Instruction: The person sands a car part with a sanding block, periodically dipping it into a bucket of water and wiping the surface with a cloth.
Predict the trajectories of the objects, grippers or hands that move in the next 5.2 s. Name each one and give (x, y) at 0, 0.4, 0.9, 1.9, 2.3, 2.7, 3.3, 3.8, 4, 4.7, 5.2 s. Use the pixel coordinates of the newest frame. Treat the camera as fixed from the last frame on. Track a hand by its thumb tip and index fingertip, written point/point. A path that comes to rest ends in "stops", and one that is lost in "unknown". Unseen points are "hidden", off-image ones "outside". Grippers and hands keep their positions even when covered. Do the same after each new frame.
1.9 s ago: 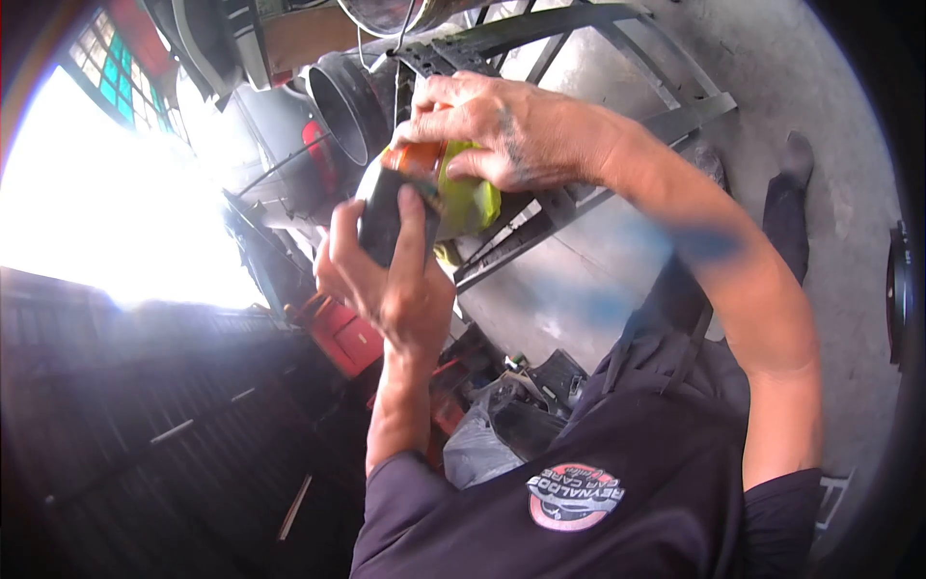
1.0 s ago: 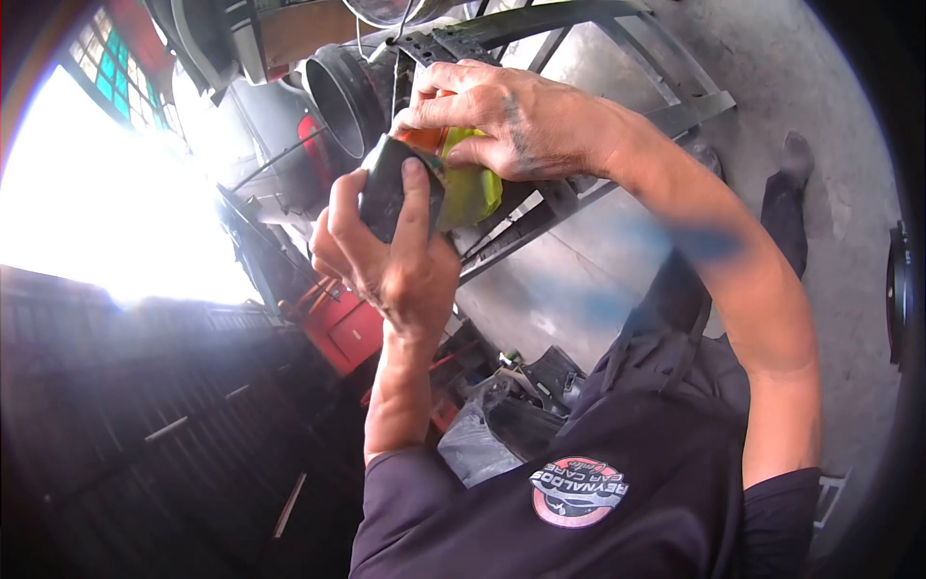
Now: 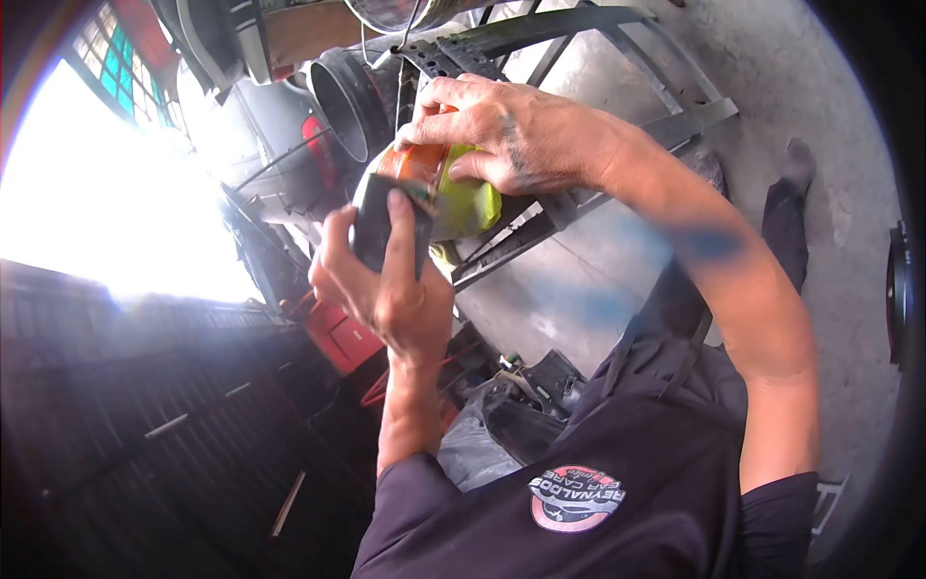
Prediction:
teal sanding block wrapped in sandpaper: (388, 223) (390, 229) (387, 214) (393, 210) (298, 183) (317, 170) (274, 219) (462, 318) (478, 333) (409, 314) (437, 267)
left hand: (409, 246)/(402, 198) (410, 249)/(404, 198) (406, 245)/(395, 189) (405, 241)/(398, 189) (328, 186)/(286, 170) (334, 167)/(299, 148) (303, 217)/(252, 209) (475, 362)/(451, 297) (462, 355)/(465, 312) (415, 330)/(404, 307) (360, 287)/(328, 250)
right hand: (460, 171)/(409, 141) (460, 171)/(408, 142) (458, 172)/(407, 143) (458, 172)/(406, 142) (443, 225)/(417, 149) (433, 263)/(399, 201) (478, 314)/(446, 266) (498, 366)/(477, 306) (504, 353)/(482, 292) (418, 376)/(358, 346) (445, 293)/(421, 240)

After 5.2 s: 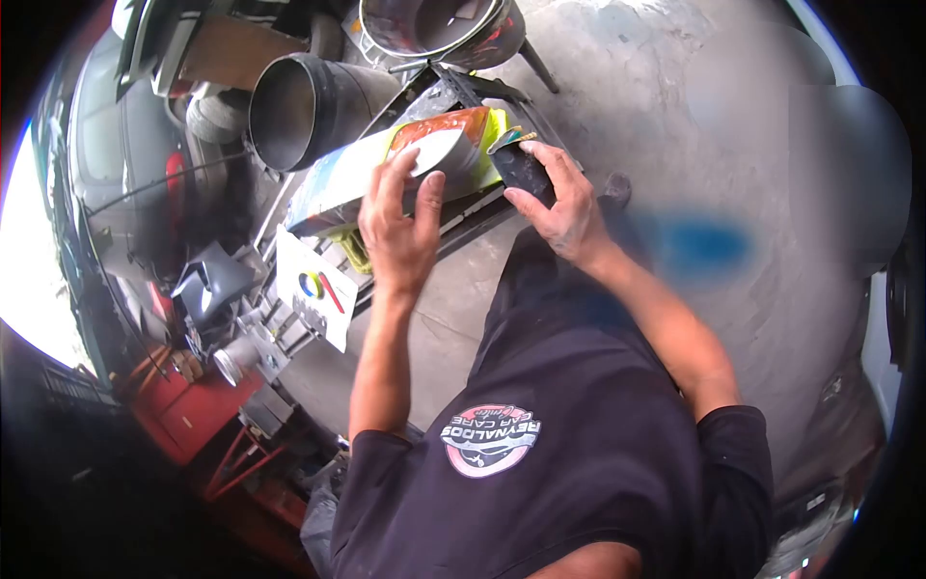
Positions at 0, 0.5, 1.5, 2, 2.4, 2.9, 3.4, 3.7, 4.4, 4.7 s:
teal sanding block wrapped in sandpaper: (522, 168) (454, 169) (451, 164) (451, 163) (450, 164) (503, 165) (490, 143) (483, 152) (481, 140) (477, 147)
left hand: (451, 180)/(424, 148) (443, 193)/(435, 125) (445, 189)/(427, 122) (446, 189)/(426, 121) (445, 190)/(429, 120) (452, 194)/(435, 119) (451, 192)/(434, 118) (450, 193)/(435, 119) (449, 191)/(443, 119) (452, 194)/(434, 119)
right hand: (512, 193)/(524, 147) (452, 162)/(471, 148) (445, 151)/(463, 145) (449, 154)/(460, 143) (450, 153)/(458, 142) (493, 170)/(521, 148) (467, 161)/(488, 144) (463, 166)/(484, 150) (466, 161)/(480, 140) (461, 163)/(480, 141)

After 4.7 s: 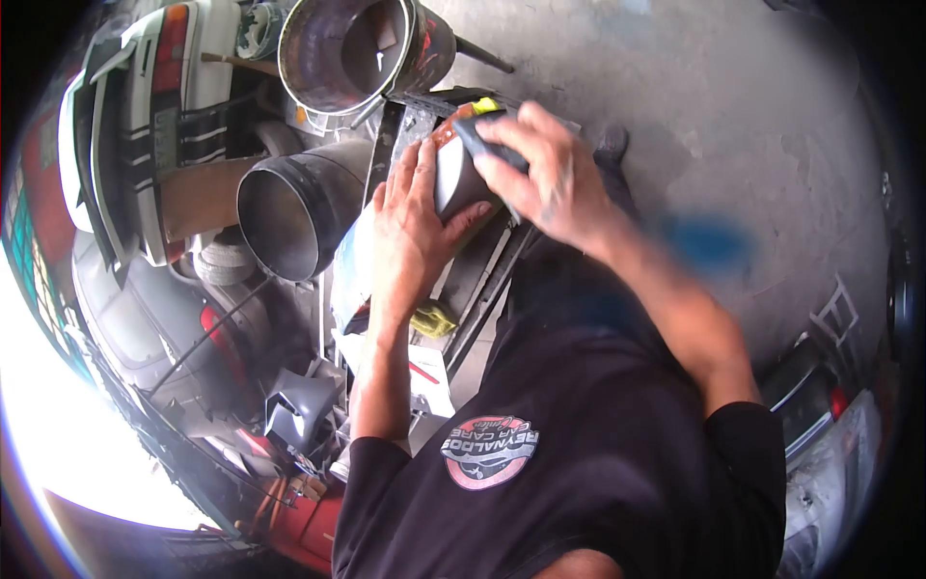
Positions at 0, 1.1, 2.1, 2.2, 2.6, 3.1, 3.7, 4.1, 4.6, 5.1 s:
teal sanding block wrapped in sandpaper: (488, 142) (502, 161) (506, 154) (502, 141) (500, 158) (501, 161) (496, 161) (501, 152) (494, 141) (496, 142)
right hand: (482, 167)/(487, 133) (488, 183)/(498, 158) (498, 176)/(512, 142) (488, 165)/(500, 140) (486, 177)/(493, 145) (487, 181)/(492, 143) (486, 185)/(493, 148) (488, 185)/(493, 144) (487, 167)/(490, 131) (486, 170)/(495, 140)

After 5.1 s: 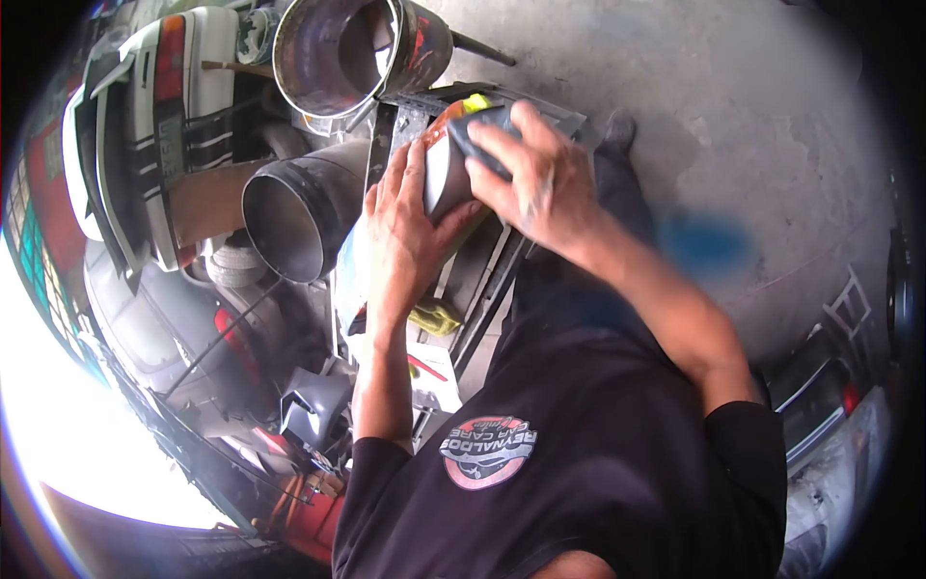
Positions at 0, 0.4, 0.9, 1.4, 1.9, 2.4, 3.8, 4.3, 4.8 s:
teal sanding block wrapped in sandpaper: (482, 140) (478, 136) (488, 159) (496, 163) (550, 136) (565, 123) (542, 163) (468, 165) (451, 171)
left hand: (477, 206)/(427, 136) (479, 207)/(423, 138) (474, 209)/(413, 142) (473, 206)/(415, 141) (479, 197)/(444, 114) (469, 199)/(479, 140) (421, 144)/(406, 132) (455, 218)/(419, 157) (452, 217)/(415, 163)
right hand: (473, 170)/(481, 138) (472, 168)/(475, 133) (475, 180)/(483, 148) (479, 182)/(496, 158) (545, 149)/(551, 123) (561, 136)/(562, 107) (539, 196)/(540, 132) (463, 156)/(476, 115) (441, 157)/(449, 137)

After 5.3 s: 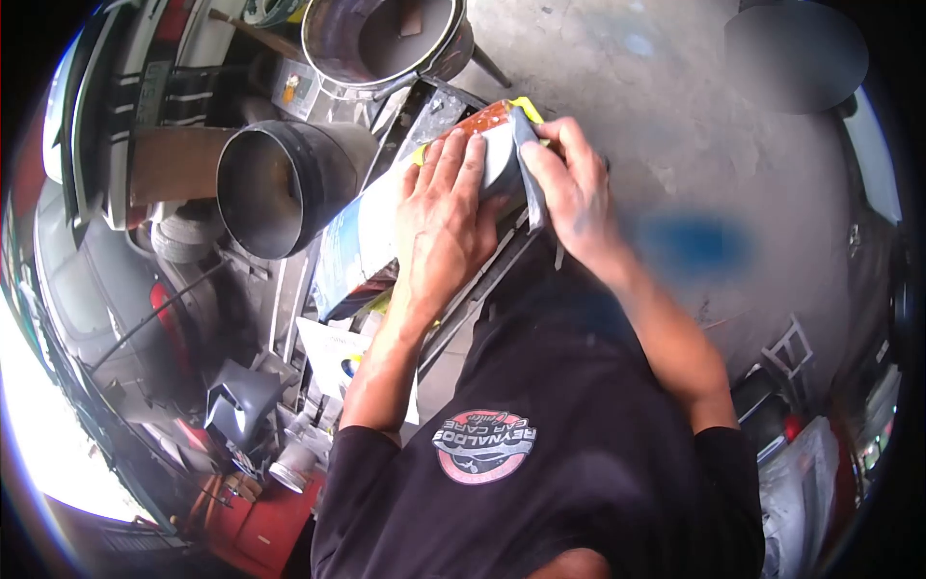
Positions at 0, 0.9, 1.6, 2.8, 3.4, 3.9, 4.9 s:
teal sanding block wrapped in sandpaper: (530, 165) (380, 19) (408, 14) outside (357, 50) outside outside
left hand: (491, 198)/(474, 135) (450, 189)/(420, 151) (508, 171)/(473, 177) outside (332, 61)/(337, 57) (347, 5)/(302, 21) (383, 3)/(342, 21)
right hand: (523, 146)/(519, 134) (397, 30)/(378, 13) (417, 16)/(399, 14) outside/(324, 14) (384, 4)/(365, 41) outside outside

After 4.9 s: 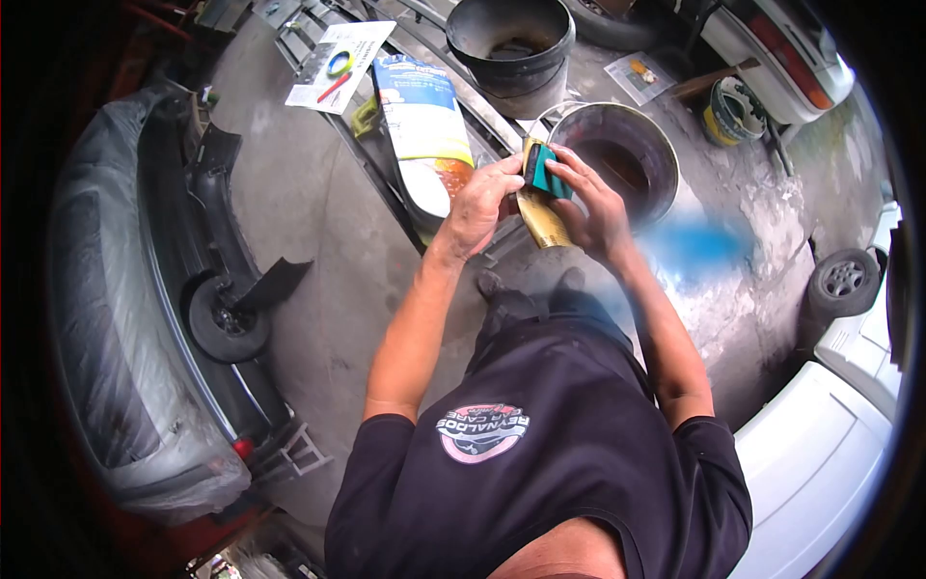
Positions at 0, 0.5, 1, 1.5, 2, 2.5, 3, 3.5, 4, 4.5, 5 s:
teal sanding block wrapped in sandpaper: (543, 181) (533, 181) (550, 187) (541, 171) (532, 158) (437, 191) (428, 176) (439, 194) (425, 179) stops
left hand: (514, 182)/(538, 152) (539, 193)/(543, 173) (556, 201)/(548, 174) (571, 207)/(545, 167) (379, 136)/(373, 116) (389, 113)/(394, 89) (391, 101)/(393, 86) (396, 105)/(399, 77) (399, 104)/(402, 79) (403, 102)/(407, 80) (398, 101)/(397, 79)
right hand: (559, 201)/(549, 162) (562, 237)/(540, 182) (551, 217)/(550, 182) (604, 191)/(600, 184) (531, 178)/(532, 153) (435, 214)/(431, 182) (434, 201)/(428, 169) (438, 213)/(432, 182) (425, 203)/(427, 173) (426, 201)/(430, 171) (430, 197)/(417, 165)

